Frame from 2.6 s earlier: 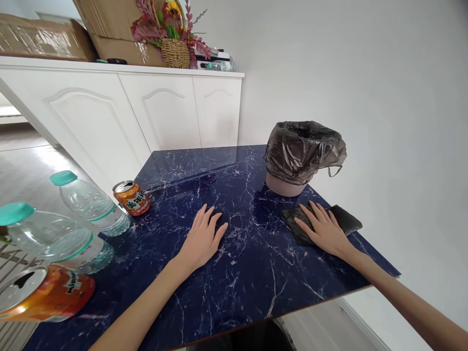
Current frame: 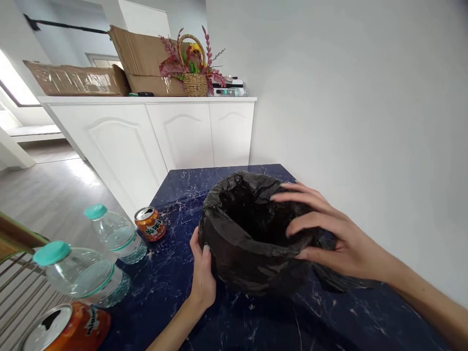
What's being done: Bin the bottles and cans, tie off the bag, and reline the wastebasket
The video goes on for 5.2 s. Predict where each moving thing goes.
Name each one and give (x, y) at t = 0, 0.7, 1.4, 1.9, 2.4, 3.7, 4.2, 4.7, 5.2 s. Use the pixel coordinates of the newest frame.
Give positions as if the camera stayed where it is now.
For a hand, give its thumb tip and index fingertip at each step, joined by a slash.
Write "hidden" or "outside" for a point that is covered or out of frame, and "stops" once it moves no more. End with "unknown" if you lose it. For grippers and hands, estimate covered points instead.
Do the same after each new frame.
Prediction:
mauve wastebasket: (257, 239) (258, 242) (262, 256) stops
black bin liner bag: (260, 232) (261, 234) (274, 252) stops
clear bottle with teal cap: (117, 236) (117, 236) (117, 236) (109, 220) (216, 179) hidden hidden hidden hidden
clear bottle with teal cap: (86, 276) (86, 276) (86, 276) (86, 276) (86, 276) (86, 276) (130, 252) (228, 198) (274, 225)
left hand: (202, 245)/(199, 223) (206, 251)/(207, 227) (105, 207)/(83, 195) (88, 209)/(64, 194) (224, 179)/(180, 124) (119, 219)/(115, 198) unknown
right hand: (291, 251)/(282, 232) (292, 264)/(302, 227) (309, 298)/(302, 287) (310, 300)/(302, 288) (310, 297)/(301, 289) (309, 297)/(300, 289) stops

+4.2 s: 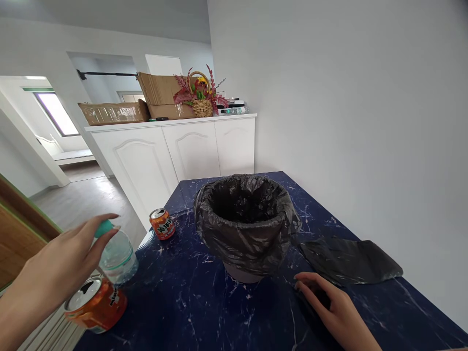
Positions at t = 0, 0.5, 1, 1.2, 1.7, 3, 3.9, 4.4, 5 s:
clear bottle with teal cap: (148, 237) (209, 180) (253, 207) (256, 215) stops
orange soda can: (162, 224) (162, 224) (162, 224) (162, 224) (166, 226) (258, 200) stops
orange soda can: (97, 305) (97, 305) (97, 305) (97, 305) (97, 305) (97, 305) (132, 270) (221, 184) (236, 202)

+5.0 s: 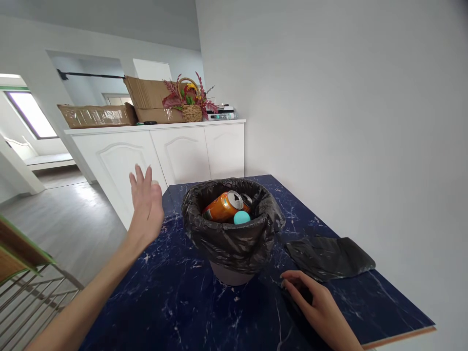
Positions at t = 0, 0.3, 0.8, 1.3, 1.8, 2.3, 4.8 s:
black bin liner bag: (233, 231) (233, 231) (233, 231) (233, 231) (232, 206) (229, 183) outside
left hand: (159, 184)/(150, 164) (165, 229)/(156, 217) (172, 250)/(171, 238) (179, 209)/(192, 232) (181, 173)/(180, 177) (175, 136)/(168, 140) outside
right hand: (285, 282)/(280, 280) (284, 282)/(280, 279) (282, 282)/(278, 280) (287, 206)/(276, 222) (274, 175)/(276, 182) (280, 125)/(285, 131) (303, 292)/(298, 306)

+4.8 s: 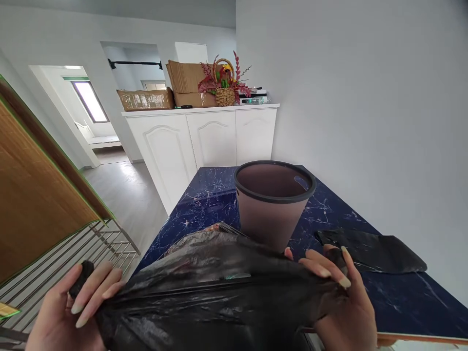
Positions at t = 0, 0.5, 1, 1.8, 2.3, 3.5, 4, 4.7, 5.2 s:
black bin liner bag: (216, 291) (228, 275) (223, 271) (223, 276) (223, 278) (228, 281) (228, 287) (229, 285) (228, 283)
left hand: (91, 261)/(70, 306) (181, 274)/(172, 270) (215, 279)/(208, 246) (219, 284)/(214, 244) (224, 280)/(216, 243) (230, 258)/(223, 242) (236, 258)/(233, 270) (225, 246)/(222, 251) (225, 248)/(233, 266)
right hand: (344, 253)/(337, 264) (286, 277)/(282, 288) (257, 277)/(253, 280) (254, 270)/(251, 278) (255, 268)/(250, 277) (238, 257)/(239, 252) (236, 264)/(244, 261) (245, 256)/(236, 272) (233, 267)/(232, 234)

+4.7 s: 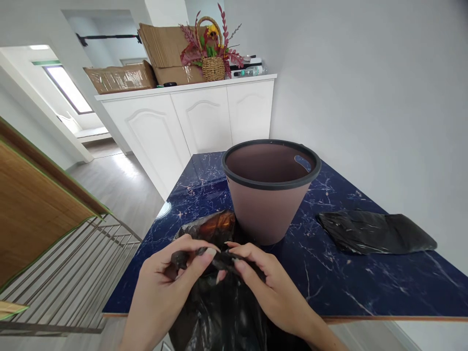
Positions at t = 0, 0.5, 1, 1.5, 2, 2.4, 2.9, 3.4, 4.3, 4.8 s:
black bin liner bag: (218, 290) (217, 287) (212, 270) (218, 279) (224, 281) (227, 281) (227, 283) (230, 275) (215, 277) (249, 283)
left hand: (209, 248)/(209, 251) (207, 254)/(220, 271) (230, 313)/(248, 302) (220, 288)/(208, 238) (203, 285)/(218, 277) (221, 271)/(225, 264) (237, 241)/(236, 229) (203, 230)/(198, 229) (188, 244)/(184, 239) (169, 231)/(178, 235)
right hand: (233, 258)/(224, 276) (220, 271)/(220, 231) (196, 303)/(196, 247) (224, 239)/(205, 271) (235, 284)/(237, 311) (248, 264)/(227, 259) (239, 265)/(233, 270) (268, 293)/(239, 284) (233, 270)/(225, 264) (308, 315)/(306, 320)

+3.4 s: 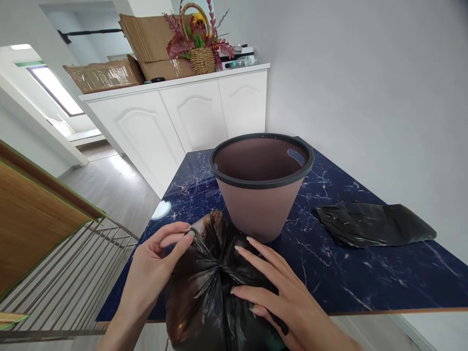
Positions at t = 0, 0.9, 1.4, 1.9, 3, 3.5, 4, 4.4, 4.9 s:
black bin liner bag: (218, 285) (204, 287) (236, 297) (379, 209) (332, 166) stops
left hand: (193, 235)/(189, 233) (178, 250)/(175, 244) (158, 237)/(169, 240) (214, 200)/(214, 208) (217, 206)/(216, 211) (220, 213)/(220, 215) stops
right hand: (263, 297)/(232, 290) (226, 274)/(217, 269) (301, 325)/(300, 331) (402, 174)/(401, 176) (313, 190)/(312, 185) (287, 242)/(281, 243) stops

